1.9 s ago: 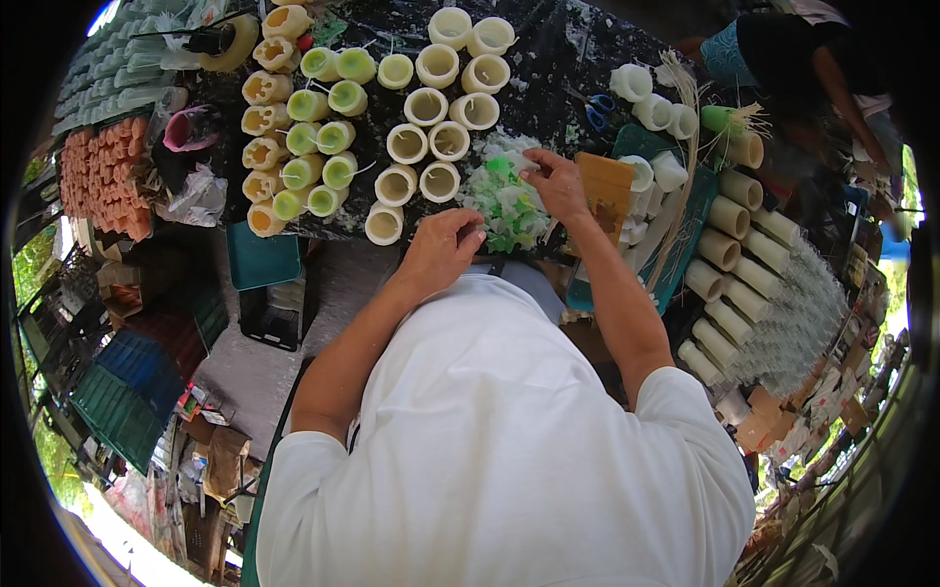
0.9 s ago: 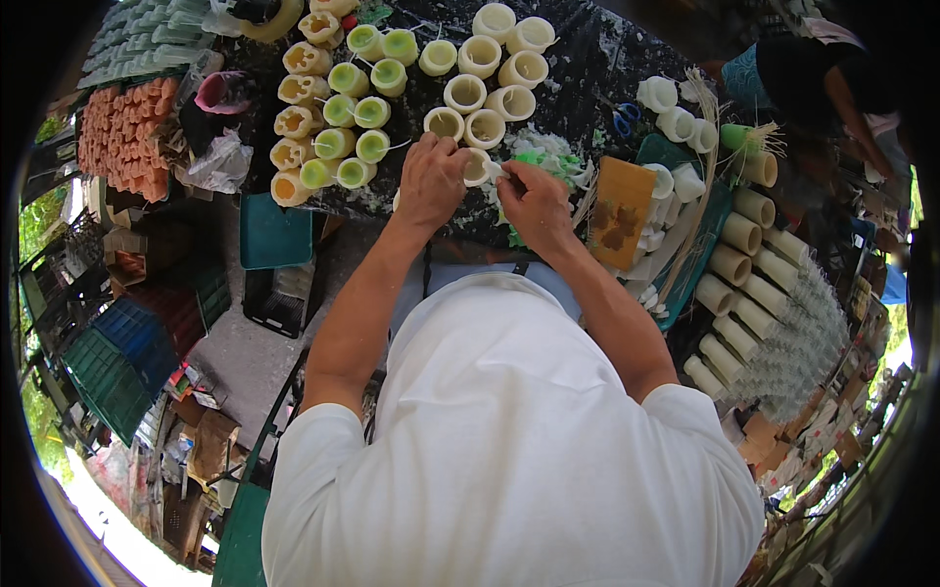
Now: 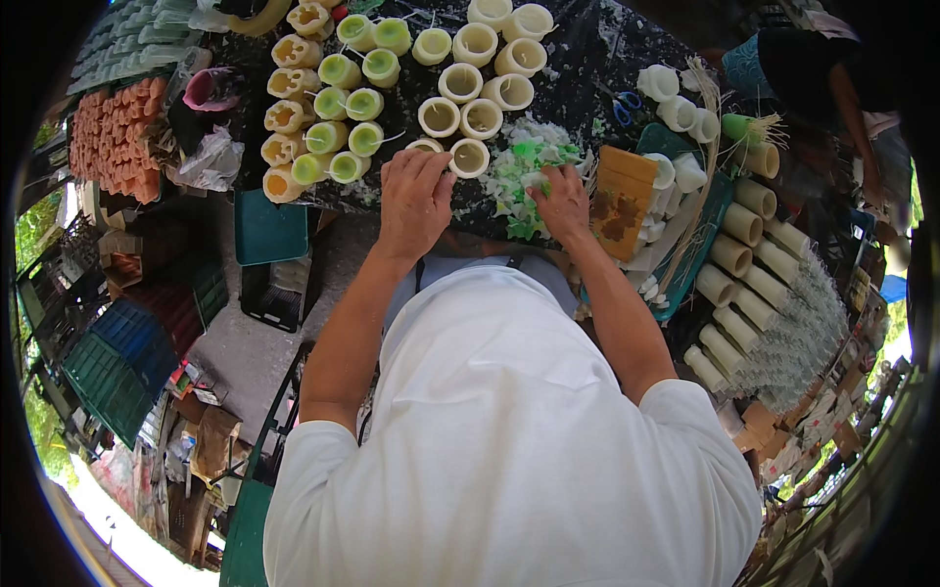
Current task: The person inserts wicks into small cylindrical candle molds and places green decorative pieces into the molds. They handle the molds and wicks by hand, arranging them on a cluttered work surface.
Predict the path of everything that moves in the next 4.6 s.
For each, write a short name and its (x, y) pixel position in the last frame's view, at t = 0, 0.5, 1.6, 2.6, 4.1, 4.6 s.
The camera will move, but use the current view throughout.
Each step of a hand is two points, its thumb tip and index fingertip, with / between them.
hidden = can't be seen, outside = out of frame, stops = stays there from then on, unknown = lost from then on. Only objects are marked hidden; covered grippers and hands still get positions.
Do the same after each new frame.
white wax piece: hidden (527, 201) (516, 213) (532, 209) (441, 216) (472, 225)
left hand: (450, 177)/(453, 158) (522, 223)/(521, 201) (514, 230)/(516, 211) (521, 215)/(518, 229) (444, 219)/(446, 197) (466, 237)/(470, 221)
right hand: (538, 188)/(546, 174) (531, 212)/(533, 202) (552, 204)/(540, 199) (549, 210)/(534, 205) (481, 178)/(484, 169) (511, 209)/(512, 198)

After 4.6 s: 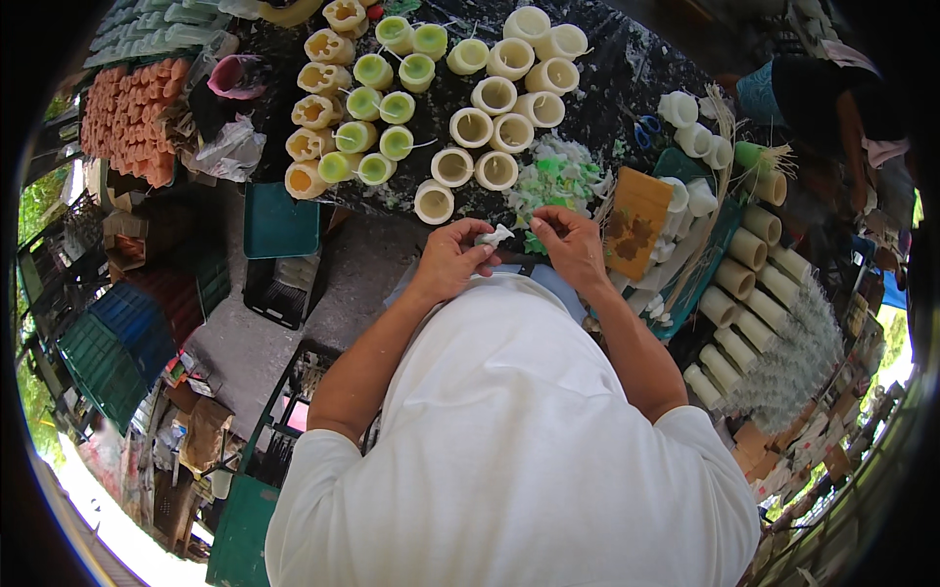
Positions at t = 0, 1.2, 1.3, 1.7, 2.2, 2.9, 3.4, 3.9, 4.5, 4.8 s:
white wax piece: (495, 235) (522, 239) (525, 239) (571, 220) (544, 200) hidden hidden hidden hidden hidden
white wax piece: hidden hidden hidden hidden hidden hidden hidden hidden (579, 216) (546, 216)
left hand: (489, 247)/(493, 231) (512, 227)/(514, 228) (519, 227)/(520, 227) (572, 163)/(574, 155) (484, 161)/(486, 149) (492, 168)/(491, 164) (499, 186)/(499, 176) (537, 231)/(541, 217) (574, 212)/(571, 209) (554, 222)/(552, 222)
right hand: (535, 222)/(535, 212) (517, 241)/(512, 241) (519, 241)/(515, 242) (571, 222)/(562, 218) (544, 209)/(543, 196) (572, 185)/(570, 171) (566, 179)/(567, 167) (584, 217)/(589, 215) (580, 229)/(576, 223) (556, 235)/(553, 234)

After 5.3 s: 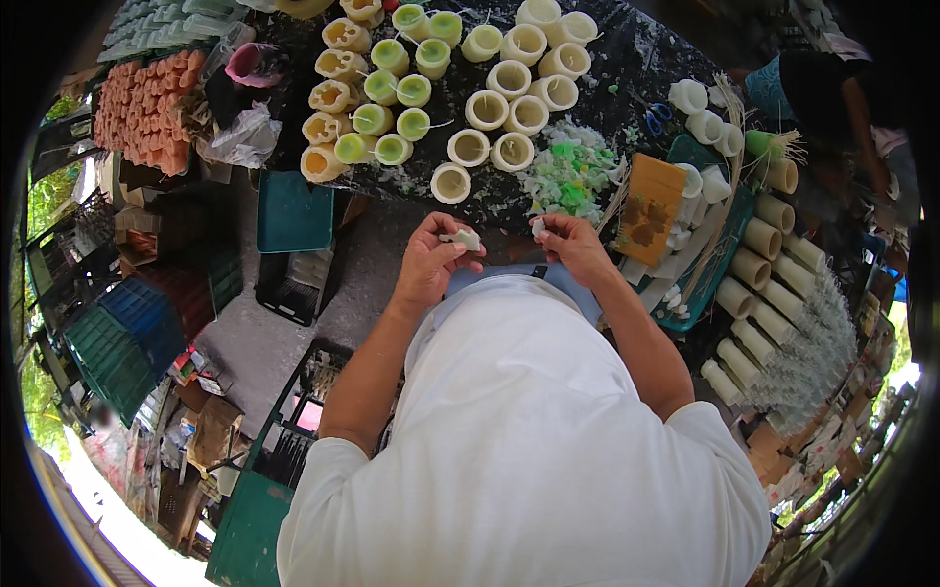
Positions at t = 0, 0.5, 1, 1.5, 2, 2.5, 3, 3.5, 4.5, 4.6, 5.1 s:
white wax piece: (464, 239) (488, 199) (473, 196) (459, 193) (444, 190) (446, 226) (466, 234) (493, 243) hidden hidden hidden
white wax piece: hidden hidden hidden hidden hidden hidden hidden hidden (621, 173) (627, 174) (593, 164)
left hand: (468, 236)/(462, 230) (457, 192)/(454, 191) (444, 194)/(446, 179) (452, 198)/(439, 173) (446, 169)/(445, 144) (443, 216)/(449, 191) (452, 236)/(455, 227) (482, 247)/(485, 240) (549, 233)/(550, 215) (567, 229)/(568, 206) (588, 179)/(582, 178)
right hand: (537, 230)/(533, 225) (496, 207)/(502, 197) (470, 203)/(473, 187) (477, 195)/(477, 184) (449, 201)/(457, 192) (459, 230)/(461, 223) (461, 240)/(461, 232) (493, 249)/(493, 241) (617, 178)/(620, 167) (621, 185)/(620, 177) (600, 190)/(605, 176)

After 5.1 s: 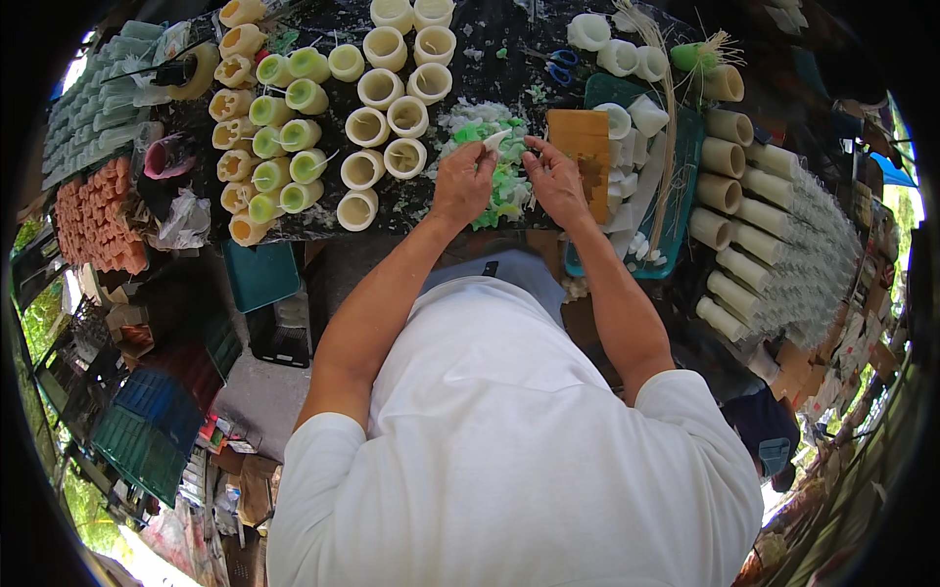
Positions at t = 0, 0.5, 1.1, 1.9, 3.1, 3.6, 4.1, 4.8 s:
white wax piece: (496, 139) (485, 184) (430, 227) (419, 214) hidden hidden hidden hidden
left hand: (495, 157)/(491, 158) (486, 193)/(488, 193) (353, 231)/(346, 219) (370, 220)/(366, 213) (351, 210)/(353, 205) (354, 210)/(352, 203) (412, 234)/(413, 222) (468, 188)/(466, 181)
right hand: (516, 163)/(521, 146) (492, 176)/(488, 187) (426, 227)/(433, 237) (424, 218)/(422, 209) (432, 227)/(428, 213) (412, 232)/(401, 208) (517, 196)/(524, 182) (537, 152)/(532, 138)

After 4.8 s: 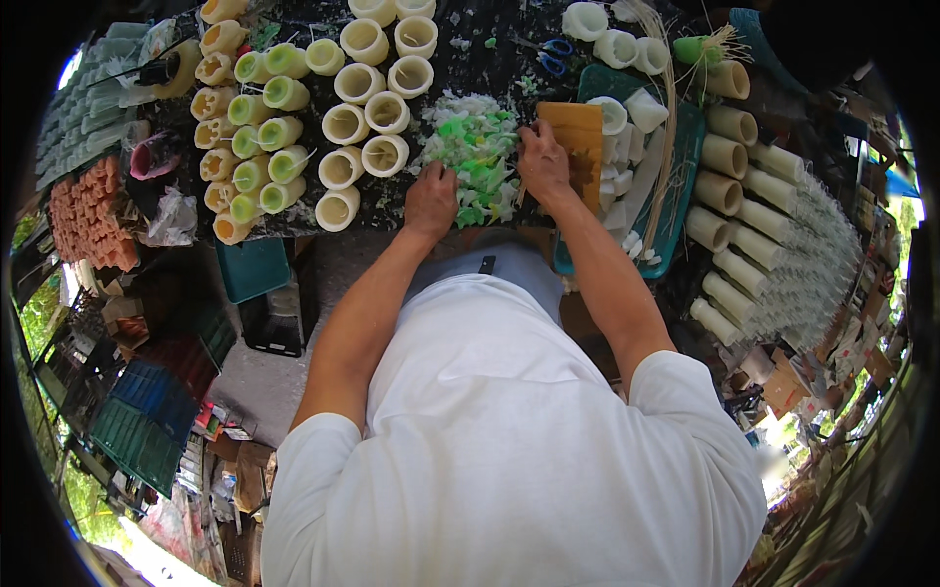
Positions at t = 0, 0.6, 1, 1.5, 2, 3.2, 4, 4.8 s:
white wax piece: hidden hidden hidden hidden hidden (478, 125) (466, 198) (384, 173)
left hand: (454, 183)/(453, 176) (442, 194)/(440, 179) (441, 193)/(438, 185) (427, 198)/(417, 202) (427, 180)/(423, 171) (458, 205)/(460, 203) (458, 204)/(460, 206) (344, 167)/(343, 163)
right hand: (527, 146)/(522, 132) (504, 139)/(515, 136) (505, 170)/(505, 173) (470, 175)/(468, 168) (453, 165)/(447, 162) (476, 131)/(478, 119) (469, 194)/(465, 199) (374, 176)/(379, 172)

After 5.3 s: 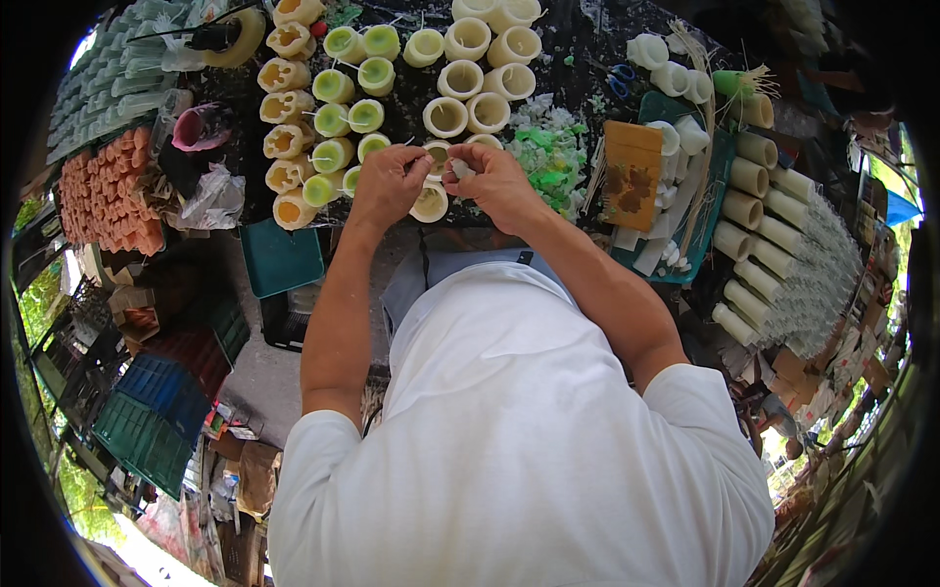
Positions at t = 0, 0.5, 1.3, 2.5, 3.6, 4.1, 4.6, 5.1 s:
white wax piece: (460, 170) (467, 183) (480, 205) hidden hidden hidden hidden hidden
left hand: (428, 161)/(427, 158) (431, 167)/(427, 164) (435, 195)/(440, 166) (427, 180)/(428, 173) (435, 184)/(435, 176) (441, 186)/(439, 172) (523, 206)/(516, 176) (533, 199)/(523, 171)
right hand: (450, 181)/(447, 153) (455, 175)/(446, 148) (483, 188)/(461, 186) (461, 177)/(449, 162) (474, 176)/(460, 154) (530, 127)/(537, 122) (520, 131)/(520, 122) (522, 130)/(518, 128)

